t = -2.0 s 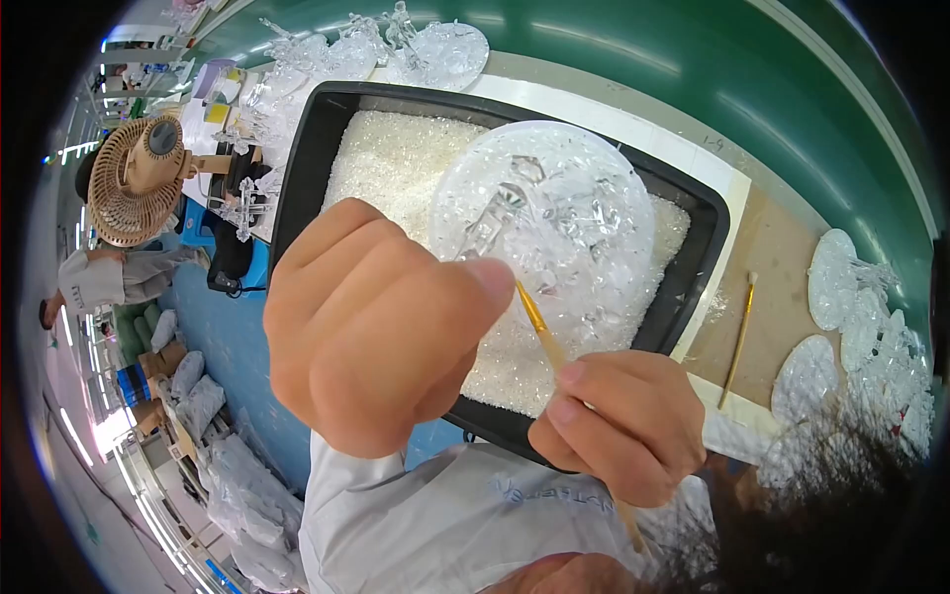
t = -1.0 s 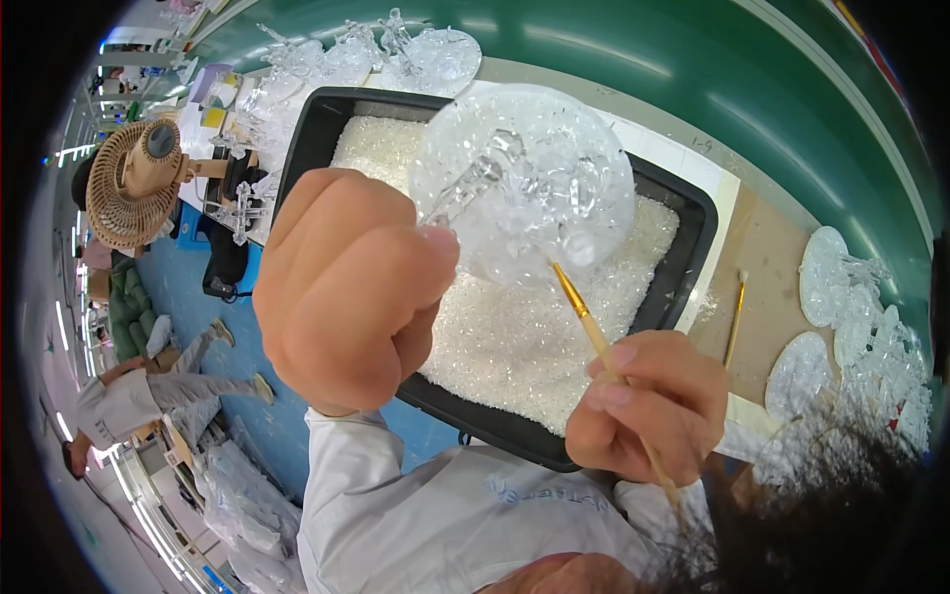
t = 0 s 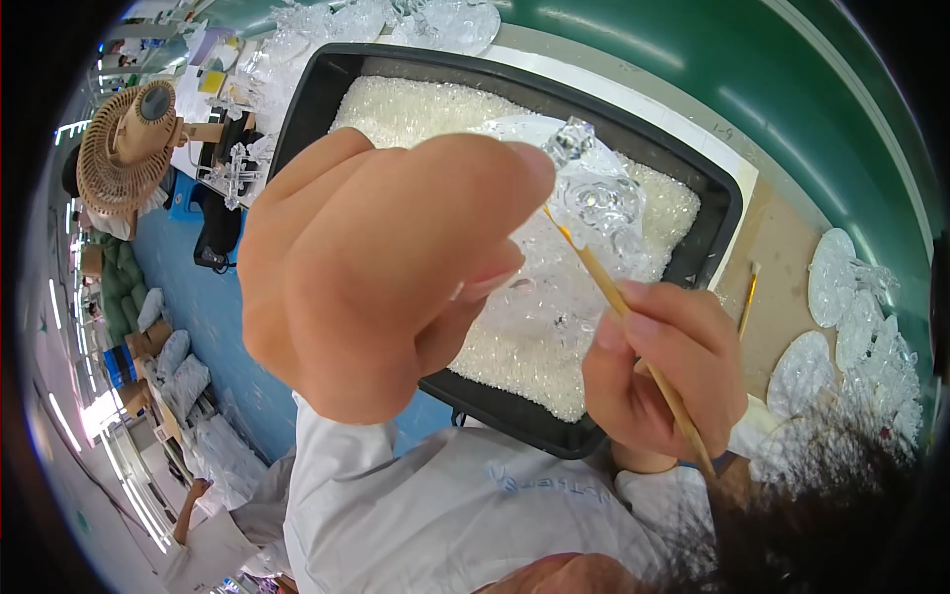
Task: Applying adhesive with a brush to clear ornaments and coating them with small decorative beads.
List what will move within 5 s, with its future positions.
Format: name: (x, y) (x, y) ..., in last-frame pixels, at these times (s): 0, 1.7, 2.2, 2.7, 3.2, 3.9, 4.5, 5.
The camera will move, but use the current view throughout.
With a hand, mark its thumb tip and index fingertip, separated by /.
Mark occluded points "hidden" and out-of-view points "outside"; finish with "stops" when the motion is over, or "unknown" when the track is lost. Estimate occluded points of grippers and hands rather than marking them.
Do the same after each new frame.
wooden brush with gold ferrule: (629, 327) (629, 328) (642, 334) (644, 324) (637, 346) (693, 361) (685, 363) (681, 361)
clear ornament with round base: (549, 223) (537, 258) (512, 255) (511, 245) (514, 239) (533, 250) (515, 266) (504, 277)
left hand: (466, 231)/(477, 153) (488, 231)/(443, 122) (453, 191)/(397, 93) (466, 146)/(407, 58) (473, 209)/(403, 91) (411, 329)/(348, 314) (411, 357)/(376, 417) (406, 375)/(417, 469)
right hand: (605, 314)/(634, 310) (601, 314)/(629, 316) (603, 342)/(654, 330) (607, 325)/(645, 321) (612, 338)/(642, 334) (667, 355)/(698, 357) (647, 371)/(696, 373) (649, 375)/(694, 373)

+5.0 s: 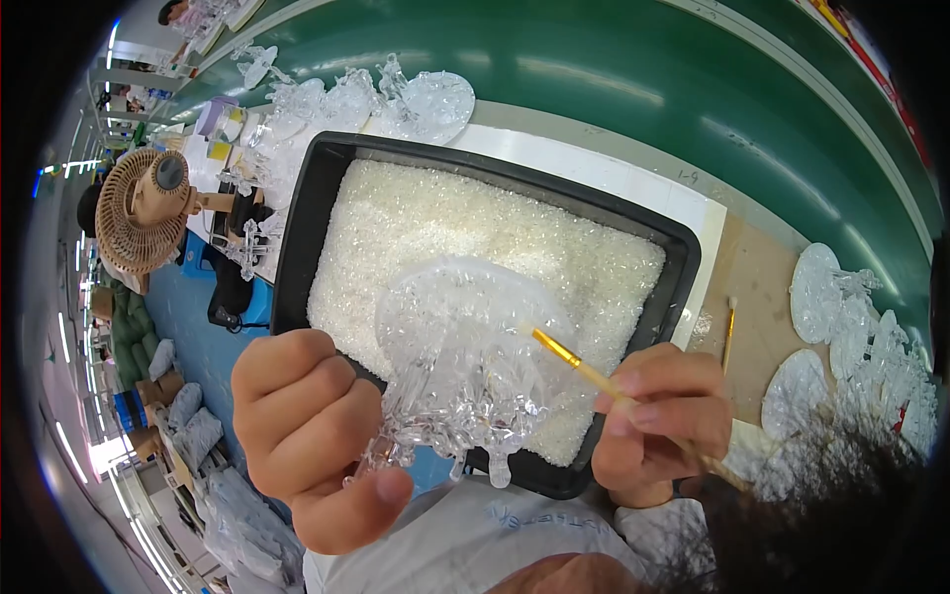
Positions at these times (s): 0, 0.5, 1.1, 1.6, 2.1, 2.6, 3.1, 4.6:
wooden brush with gold ferrule: (635, 407) (633, 410) (619, 414) (677, 416) (596, 418) (603, 430) stops
clear ornament with round base: (468, 356) (464, 372) (465, 383) (435, 327) (441, 334) (441, 328) (430, 326) (468, 320)
left hand: (403, 429)/(404, 489) (411, 432)/(441, 489) (437, 498)/(426, 477) (414, 376)/(371, 320) (414, 366)/(379, 287) (369, 367)/(348, 290) (379, 364)/(359, 281) (357, 370)/(357, 364)
right hand: (607, 421)/(649, 415) (596, 430)/(634, 419) (589, 428)/(621, 421) (680, 429)/(705, 435) (586, 416)/(603, 418) (582, 427)/(596, 424) (574, 445)/(593, 442) (554, 474)/(586, 447)

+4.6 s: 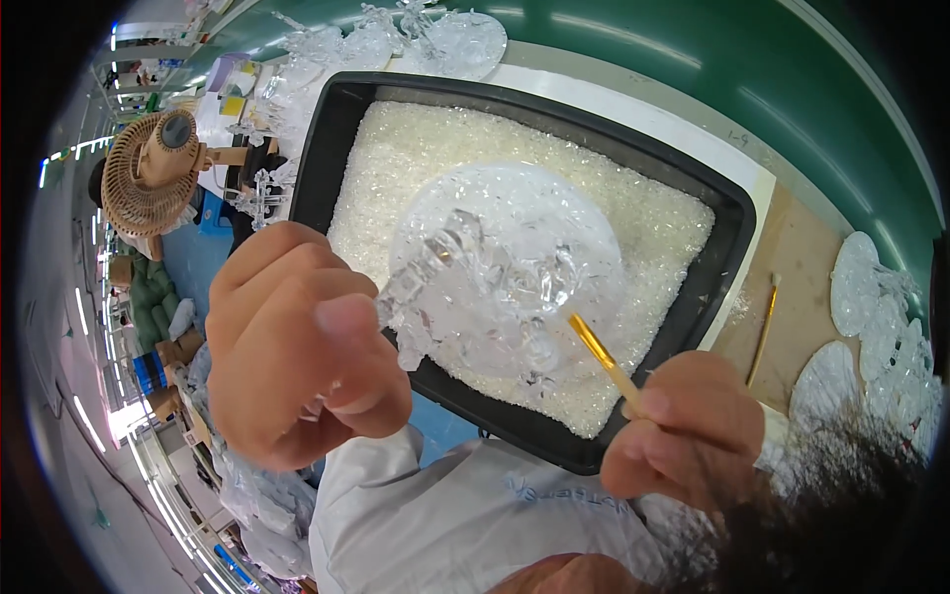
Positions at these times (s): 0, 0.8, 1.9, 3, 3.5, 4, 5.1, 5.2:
wooden brush with gold ferrule: (646, 416) (666, 411) (676, 446) (675, 430) (683, 401) (675, 404) (645, 571) outside
clear ornament with round base: (500, 272) (489, 266) (476, 308) (509, 292) hidden hidden hidden hidden
left hand: (362, 329)/(357, 324) (277, 401)/(244, 303) (304, 489)/(269, 468) (343, 333)/(304, 365) (371, 199)/(352, 173) (391, 254)/(378, 246) (383, 145)/(373, 96) outside
right hand: (582, 454)/(624, 430) (606, 446)/(677, 439) (613, 498)/(682, 476) (641, 451)/(674, 451) (660, 376)/(676, 388) (647, 359)/(659, 368) (619, 562)/outside outside

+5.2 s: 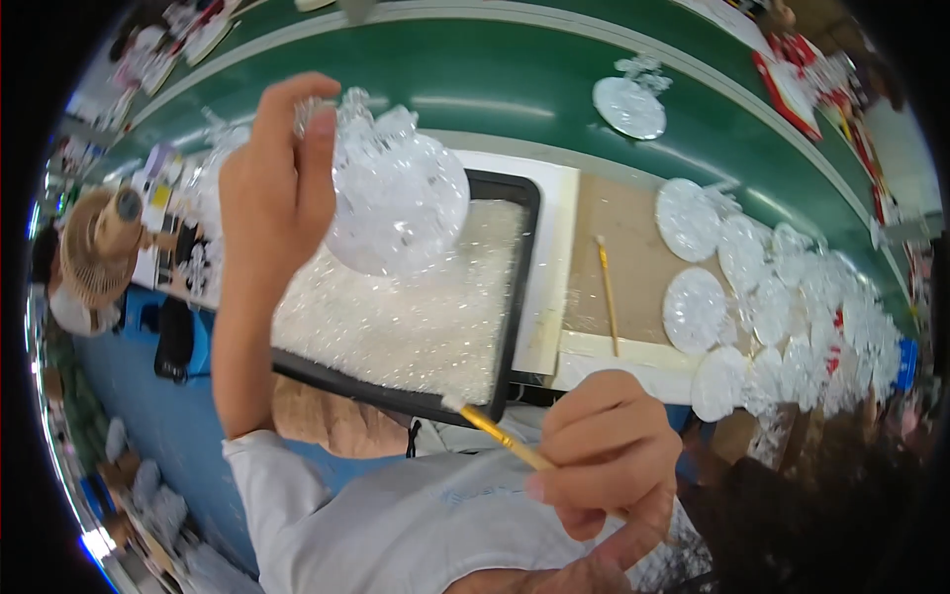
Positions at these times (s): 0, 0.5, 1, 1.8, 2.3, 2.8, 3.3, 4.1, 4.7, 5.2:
wooden brush with gold ferrule: (545, 466) hidden hidden (479, 191) (493, 196) (506, 200) (401, 273) (402, 226) (484, 290) (445, 334)
clear ornament with round base: (393, 196) (554, 78) (588, 117) stops
clear ornament with round base: (629, 104) (629, 104) (689, 131) (465, 236) (469, 231) (466, 257) (464, 282) (446, 262) (397, 237) (339, 254)
left hand: (334, 106)/(336, 87) (540, 25)/(546, 13) (442, 223)/(432, 197) (353, 312)/(338, 233) (394, 299)/(393, 220) (404, 313)/(388, 242) (398, 313)/(381, 265) (390, 326)/(380, 290) (326, 270)/(337, 230) (276, 240)/(290, 190)
right hand: (548, 474)/(566, 517) (752, 258)/(734, 222) (710, 108)/(697, 92) (469, 194)/(462, 194) (476, 213)/(449, 185) (505, 253)/(494, 229) (408, 278)/(390, 257) (393, 261)/(397, 243) (455, 259)/(432, 242) (423, 300)/(412, 282)

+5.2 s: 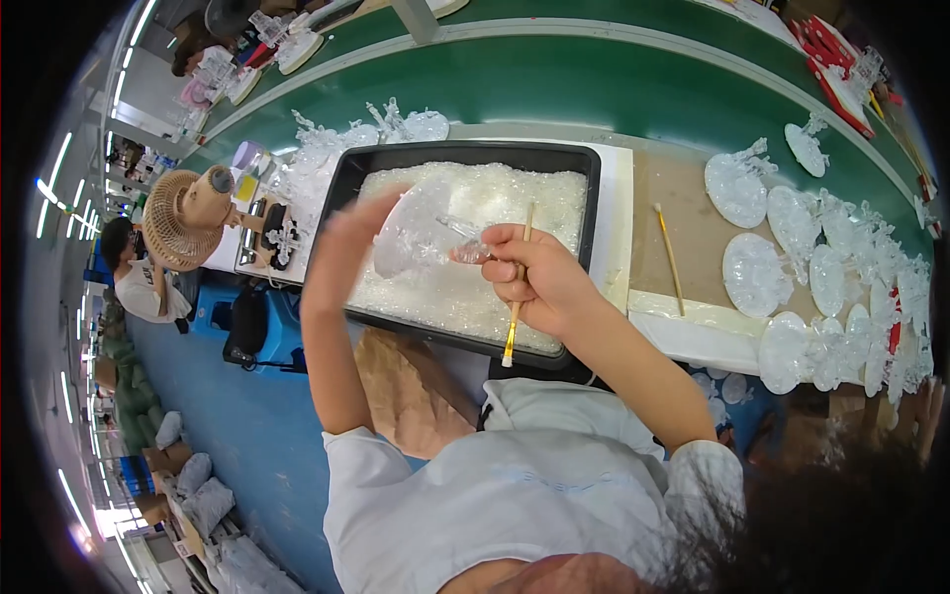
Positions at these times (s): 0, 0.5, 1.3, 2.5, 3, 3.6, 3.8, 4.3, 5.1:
wooden brush with gold ferrule: (520, 282) (522, 259) (526, 250) (500, 183) (530, 208) (565, 239) (555, 228) (522, 253) (535, 268)
clear ornament with round base: (420, 233) (427, 213) (414, 222) (414, 210) (462, 205) (442, 187) (439, 180) (442, 166) (450, 165)
left hand: (372, 192)/(380, 166) (329, 223)/(360, 182) (348, 203)/(351, 146) (316, 196)/(299, 143) (463, 159)/(435, 126) (436, 152)/(397, 112) (426, 164)/(398, 124) (449, 198)/(389, 140) (442, 198)/(371, 152)
right hand: (499, 251)/(490, 235) (491, 222)/(486, 208) (484, 225)/(499, 218) (456, 172)/(441, 151) (509, 49)/(494, 40) (686, 242)/(579, 179) (651, 239)/(580, 191) (508, 287)/(523, 248) (519, 307)/(532, 257)

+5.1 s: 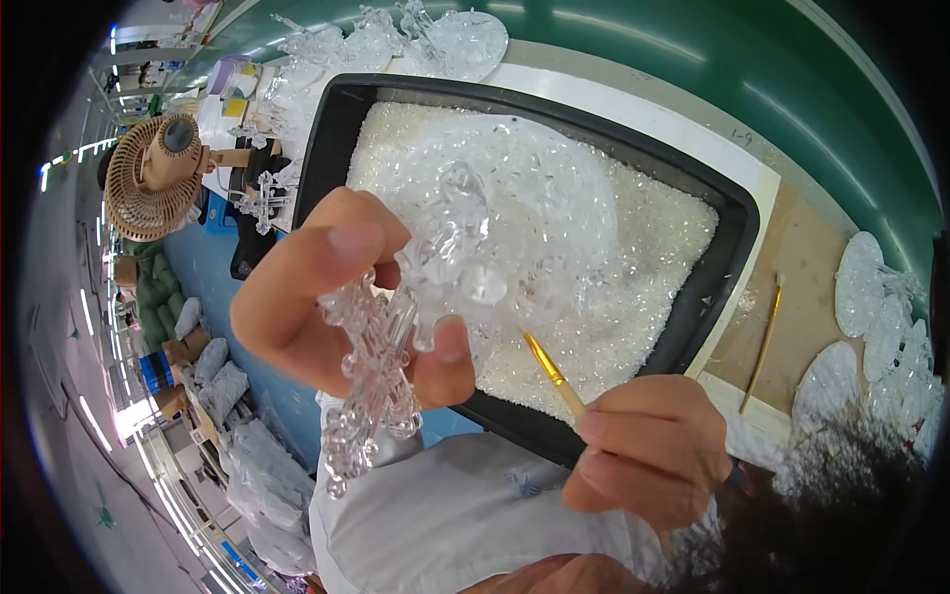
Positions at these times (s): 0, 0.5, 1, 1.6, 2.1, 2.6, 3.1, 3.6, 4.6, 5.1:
wooden brush with gold ferrule: (597, 435) (664, 373) (653, 380) (660, 404) (644, 412) (645, 420) (650, 424) (657, 413) (671, 430) (672, 375)
clear ornament with round base: (490, 241) (511, 281) (527, 263) (541, 274) (526, 271) (535, 271) (534, 271) (532, 267) (500, 272) (471, 276)
left hand: (463, 316)/(296, 218) (497, 261)/(490, 195) (486, 247)/(486, 199) (490, 277)/(468, 188) (497, 285)/(483, 196) (470, 260)/(423, 208) (453, 253)/(395, 196) (427, 252)/(355, 216) (418, 250)/(367, 199) (447, 258)/(376, 178)
right hand: (557, 464)/(596, 459) (651, 404)/(700, 412) (639, 369)/(671, 373) (639, 387)/(654, 387) (634, 419)/(641, 421) (608, 432)/(638, 424) (609, 446)/(643, 437) (653, 431)/(664, 438) (646, 471)/(684, 454) (667, 414)/(724, 403)

